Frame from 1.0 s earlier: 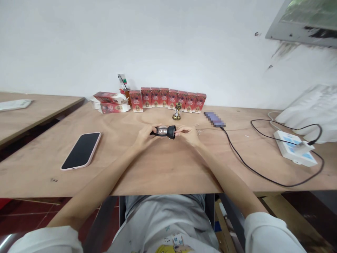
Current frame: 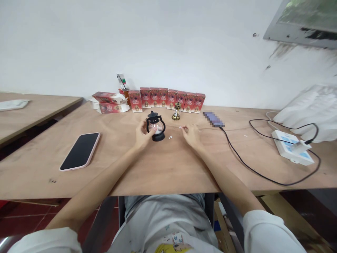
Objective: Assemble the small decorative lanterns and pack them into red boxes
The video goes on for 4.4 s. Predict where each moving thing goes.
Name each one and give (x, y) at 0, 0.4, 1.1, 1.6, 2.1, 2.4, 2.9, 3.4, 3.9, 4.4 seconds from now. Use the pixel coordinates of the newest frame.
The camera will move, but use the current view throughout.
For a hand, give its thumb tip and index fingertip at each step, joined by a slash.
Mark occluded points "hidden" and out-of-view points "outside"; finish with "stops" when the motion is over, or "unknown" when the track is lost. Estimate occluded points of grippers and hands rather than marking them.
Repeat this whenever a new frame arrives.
black miniature lantern: (156, 127) (151, 125) (155, 126) (160, 131) (160, 131) (159, 130) (162, 132) (163, 132) (163, 133) (165, 135)
thin wire lantern handle: hidden (183, 133) (182, 132) (178, 132) (180, 127) (181, 130) (178, 131) stops
left hand: (158, 128)/(154, 121) (147, 122)/(148, 123) (154, 125)/(151, 124) (160, 130)/(159, 125) (158, 127)/(160, 127) (157, 127)/(159, 126) (162, 131)/(161, 128) (162, 132)/(162, 128) (162, 133)/(162, 127) (164, 136)/(165, 129)
right hand: (181, 128)/(180, 130) (192, 132)/(189, 128) (184, 125)/(182, 126) (184, 122)/(182, 124) (187, 120)/(185, 121) (188, 120)/(186, 123) (179, 127)/(182, 126) (179, 128)/(182, 126) (178, 128)/(181, 124) (180, 125)/(179, 126)

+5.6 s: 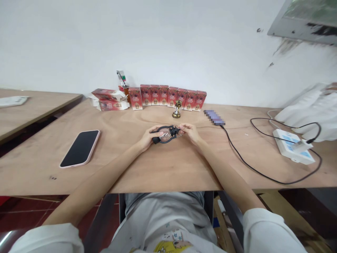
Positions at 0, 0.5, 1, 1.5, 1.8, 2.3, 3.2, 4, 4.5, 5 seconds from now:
red lantern packaging box: (107, 94) (107, 94) (107, 94) (107, 94) (107, 94) (107, 94) (107, 94) (106, 96) (111, 107) (117, 116)
left hand: (164, 134)/(166, 127) (164, 134)/(166, 127) (165, 135)/(165, 126) (167, 134)/(166, 127) (165, 132)/(167, 127) (168, 136)/(169, 129) (162, 141)/(165, 128) (120, 109)/(120, 102) (126, 114)/(119, 99) (122, 122)/(117, 114)
right hand: (179, 126)/(178, 128) (178, 127)/(177, 129) (179, 125)/(178, 128) (182, 121)/(181, 124) (181, 122)/(179, 125) (186, 120)/(185, 122) (166, 142)/(164, 143) (160, 151)/(157, 151) stops

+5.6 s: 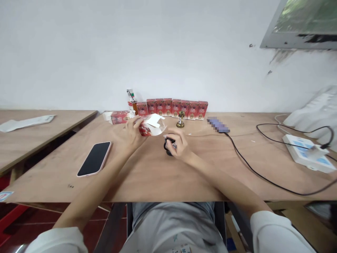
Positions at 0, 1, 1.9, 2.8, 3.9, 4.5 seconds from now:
red lantern packaging box: (149, 126) (172, 105) (171, 107) (170, 106) (167, 108) (167, 109)
left hand: (149, 129)/(143, 119) (171, 113)/(174, 100) (171, 117)/(179, 103) (172, 116)/(173, 105) (175, 115)/(173, 104) (177, 115)/(175, 106)
right hand: (169, 140)/(165, 136) (176, 108)/(173, 104) (180, 112)/(173, 104) (181, 110)/(180, 101) (176, 109)/(178, 104) (172, 111)/(175, 100)

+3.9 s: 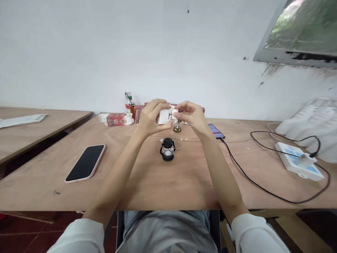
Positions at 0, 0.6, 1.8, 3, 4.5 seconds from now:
black miniature lantern: (167, 149) (167, 149) (167, 149) (173, 112) (178, 113)
red lantern packaging box: (165, 115) (165, 115) (149, 112) hidden (171, 133)
thin wire lantern handle: (178, 145) (178, 145) (178, 145) (181, 106) hidden
left hand: (172, 120)/(171, 110) (175, 121)/(173, 112) (154, 113)/(145, 93) unknown
right hand: (174, 114)/(176, 110) (170, 116)/(174, 105) (161, 134)/(159, 134) (182, 110)/(182, 104) (173, 118)/(177, 102)

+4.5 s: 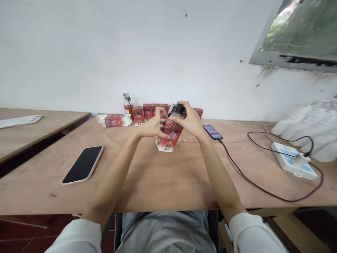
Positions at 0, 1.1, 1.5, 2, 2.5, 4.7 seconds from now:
red lantern packaging box: (170, 134) (175, 132) (175, 129) (175, 130) (173, 129) (148, 120)
left hand: (172, 137)/(168, 116) (176, 138)/(177, 112) (174, 134)/(179, 107) (173, 136)/(184, 115) (174, 133)/(174, 111) (146, 137)/(142, 133)
right hand: (172, 119)/(176, 103) (181, 121)/(176, 117) (191, 111)/(183, 104) (182, 116)/(185, 94) (184, 114)/(175, 107) (176, 134)/(171, 125)

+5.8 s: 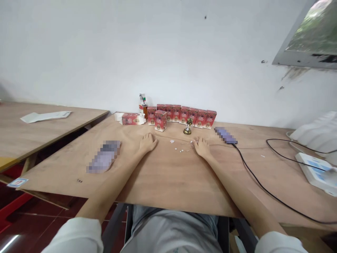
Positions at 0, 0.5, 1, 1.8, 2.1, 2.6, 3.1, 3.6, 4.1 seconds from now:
gold miniature lantern: (189, 126) (189, 126) (189, 126) (188, 126) (189, 127) (192, 146) (190, 149) (188, 147) (186, 147)
right hand: (194, 141)/(198, 139) (193, 142)/(196, 139) (191, 141)/(192, 139) (184, 126)/(195, 116) (190, 125)/(193, 117) (194, 141)/(194, 138) (194, 144)/(190, 143) (193, 139)/(194, 136) (191, 140)/(192, 139)

